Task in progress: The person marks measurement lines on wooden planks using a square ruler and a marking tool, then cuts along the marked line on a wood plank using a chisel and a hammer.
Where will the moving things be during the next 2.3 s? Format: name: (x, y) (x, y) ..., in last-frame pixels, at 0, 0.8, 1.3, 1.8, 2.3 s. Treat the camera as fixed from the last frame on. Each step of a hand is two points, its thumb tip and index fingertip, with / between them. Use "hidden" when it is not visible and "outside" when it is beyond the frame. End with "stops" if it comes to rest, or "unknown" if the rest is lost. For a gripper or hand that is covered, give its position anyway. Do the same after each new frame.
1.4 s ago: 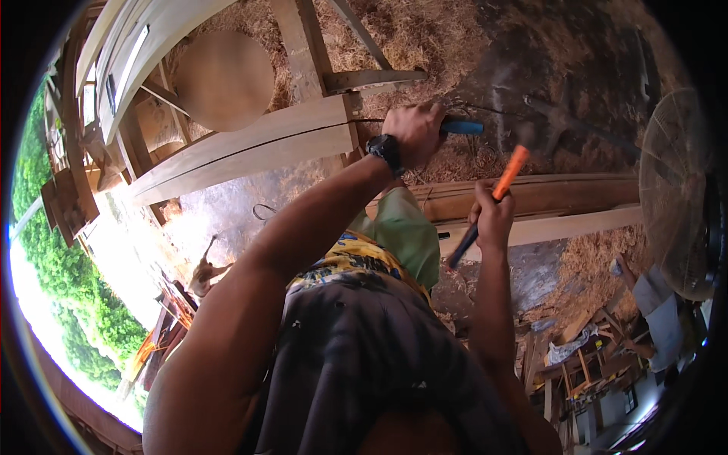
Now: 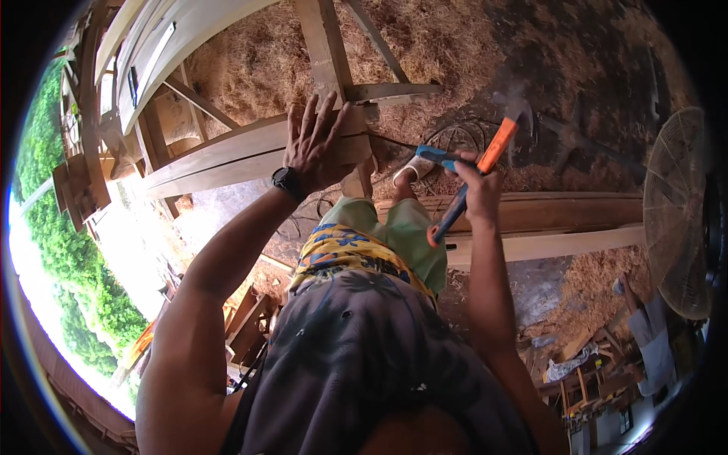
orange and black claw hammer: (480, 171) (488, 138) (480, 136) (461, 194) (490, 184)
blue-handled cutting tool: (436, 156) (436, 138) (428, 135) (418, 170) (452, 150)
right hand: (459, 162)/(462, 152) (465, 136)/(466, 126) (454, 132)/(456, 124) (440, 181)/(445, 173) (472, 162)/(478, 152)

